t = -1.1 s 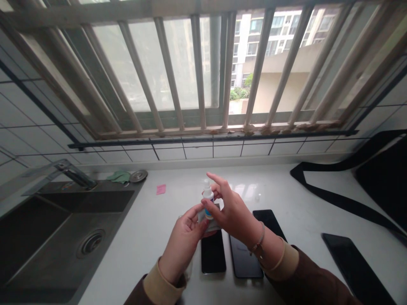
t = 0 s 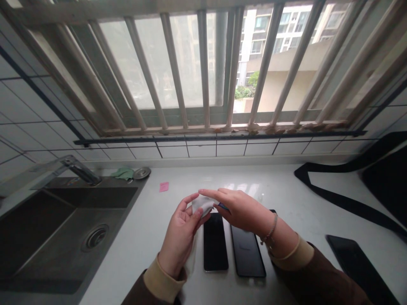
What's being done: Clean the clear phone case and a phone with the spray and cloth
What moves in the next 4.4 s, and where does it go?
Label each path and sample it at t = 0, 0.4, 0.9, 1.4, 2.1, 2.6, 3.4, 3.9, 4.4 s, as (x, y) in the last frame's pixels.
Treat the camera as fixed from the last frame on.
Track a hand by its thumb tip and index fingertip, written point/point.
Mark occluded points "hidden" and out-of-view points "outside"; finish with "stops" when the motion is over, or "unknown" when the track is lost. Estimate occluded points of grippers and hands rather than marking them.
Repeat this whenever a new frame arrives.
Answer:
small white spray bottle with blue label: (221, 206) (225, 193) (226, 192) (221, 198) (214, 207) (218, 195) (230, 190) stops
grey cleaning cloth: (202, 206) (203, 206) (211, 212) (198, 204) (197, 204) (198, 202) (201, 207) (198, 206) (210, 215)
left hand: (204, 208)/(198, 195) (206, 210)/(200, 195) (215, 216)/(213, 206) (203, 207)/(195, 190) (203, 208)/(192, 189) (204, 207)/(193, 189) (200, 206)/(198, 194) (193, 207)/(189, 191) (194, 205)/(189, 191)
right hand: (218, 206)/(200, 192) (217, 196)/(210, 176) (220, 195)/(214, 175) (217, 204)/(200, 188) (213, 208)/(197, 191) (213, 199)/(209, 178) (227, 197)/(226, 187) (220, 187)/(216, 178) (211, 208)/(210, 214)

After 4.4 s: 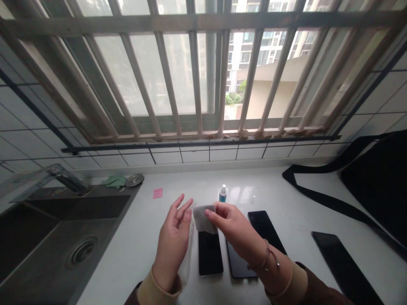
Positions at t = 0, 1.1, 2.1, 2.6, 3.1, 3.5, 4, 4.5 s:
grey cleaning cloth: (204, 219) (213, 252) (212, 222) (209, 218) (200, 242) (196, 257) (230, 209) (206, 233)
clear phone case: (185, 254) (205, 244) (222, 247) (220, 246) (206, 234) (200, 232) (210, 242) (214, 239)
left hand: (188, 210)/(183, 196) (204, 216)/(210, 218) (209, 219)/(218, 210) (205, 219)/(220, 212) (195, 211)/(199, 204) (188, 207)/(193, 199) (200, 212)/(204, 202) (200, 212)/(202, 203)
right hand: (204, 212)/(204, 218) (216, 242)/(213, 242) (217, 230)/(207, 215) (216, 233)/(204, 220) (206, 257)/(190, 247) (206, 261)/(194, 265) (234, 207)/(228, 204) (215, 239)/(200, 228)

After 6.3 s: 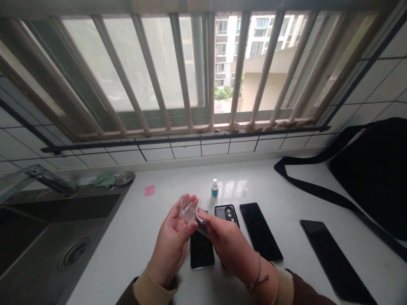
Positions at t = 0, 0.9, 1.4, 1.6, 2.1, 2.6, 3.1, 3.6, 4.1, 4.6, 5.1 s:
grey cleaning cloth: (200, 218) (205, 224) (209, 220) (218, 210) (209, 217) (207, 217) (224, 203) (204, 215) (223, 206) (207, 221) (210, 226)
clear phone case: (194, 217) (193, 216) (211, 239) (207, 244) (215, 245) (212, 244) (200, 239) (209, 239) (205, 237) (209, 241) (194, 229)
left hand: (196, 220)/(187, 197) (194, 218)/(179, 196) (209, 234)/(203, 207) (202, 221)/(202, 213) (208, 225)/(213, 241) (207, 224)/(212, 240) (193, 212)/(200, 208) (201, 213)/(211, 208) (197, 212)/(201, 213) (203, 217)/(207, 212) (187, 205)/(193, 205)
right hand: (208, 226)/(195, 215) (211, 219)/(204, 222) (217, 217)/(208, 218) (229, 202)/(221, 201) (217, 212)/(209, 215) (214, 213)/(208, 217) (228, 205)/(223, 199) (212, 222)/(199, 213) (228, 201)/(222, 199) (213, 225)/(202, 219) (218, 218)/(212, 220)

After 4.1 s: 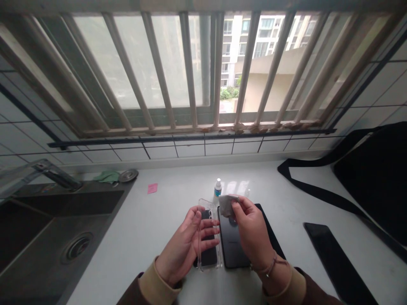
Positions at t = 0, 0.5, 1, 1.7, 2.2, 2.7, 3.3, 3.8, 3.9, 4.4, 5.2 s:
grey cleaning cloth: (227, 206) (211, 220) (214, 225) (219, 208) (219, 208) (214, 214) (212, 216) (211, 223) (211, 222) (212, 222) (208, 226)
clear phone case: (209, 236) (213, 240) (197, 227) (193, 240) (213, 234) (209, 242) (209, 245) (205, 246) (205, 247) (208, 246) (190, 216)
left hand: (201, 211)/(204, 211) (207, 216)/(211, 211) (191, 203)/(197, 204) (193, 207)/(203, 214) (202, 211)/(208, 210) (203, 217)/(211, 205) (209, 228)/(206, 205) (205, 225)/(201, 200) (205, 226)/(200, 198) (212, 237)/(204, 203) (191, 215)/(165, 191)
right hand: (232, 200)/(226, 199) (217, 224)/(205, 217) (222, 217)/(216, 219) (227, 208)/(219, 205) (223, 205)/(217, 202) (218, 209)/(213, 205) (217, 210)/(212, 207) (212, 216)/(205, 214) (212, 216)/(205, 214) (214, 214)/(208, 213) (211, 218)/(203, 220)

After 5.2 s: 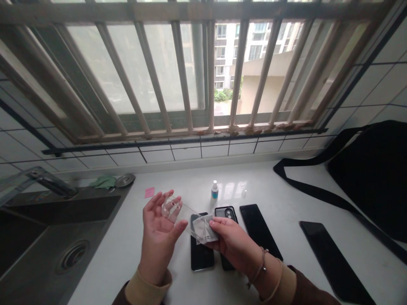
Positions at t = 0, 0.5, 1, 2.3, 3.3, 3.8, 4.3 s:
grey cleaning cloth: (204, 229) (206, 229) (211, 213) (200, 225) (205, 222) (205, 225) (208, 213)
clear phone case: (186, 219) (176, 216) (205, 252) (185, 224) (191, 220) (181, 212) (198, 245)
left hand: (186, 219)/(161, 196) (182, 216)/(146, 199) (212, 241)/(208, 212) (172, 208)/(165, 196) (185, 212)/(186, 199) (177, 206)/(168, 196) (196, 216)/(203, 203)
right hand: (207, 221)/(200, 223) (210, 217)/(203, 221) (218, 215)/(210, 216) (202, 226)/(196, 220) (209, 219)/(205, 214) (208, 217)/(202, 217) (215, 225)/(205, 210)

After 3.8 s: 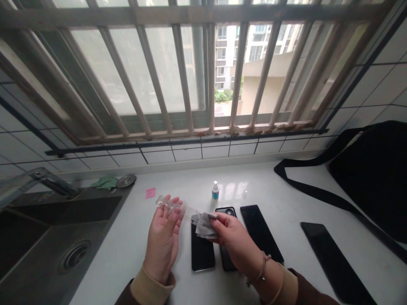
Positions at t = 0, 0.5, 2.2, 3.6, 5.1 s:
grey cleaning cloth: (205, 225) (209, 214) (187, 244) (216, 214) (194, 261)
clear phone case: (181, 213) (199, 246) (197, 231) (184, 225) (170, 216)
left hand: (178, 207)/(169, 197) (197, 217)/(203, 204) (194, 209)/(202, 207) (180, 206)/(189, 203) (161, 203)/(162, 202)
right hand: (209, 217)/(203, 218) (216, 226)/(205, 211) (199, 261)/(177, 250) (224, 212)/(216, 204) (198, 249)/(193, 252)

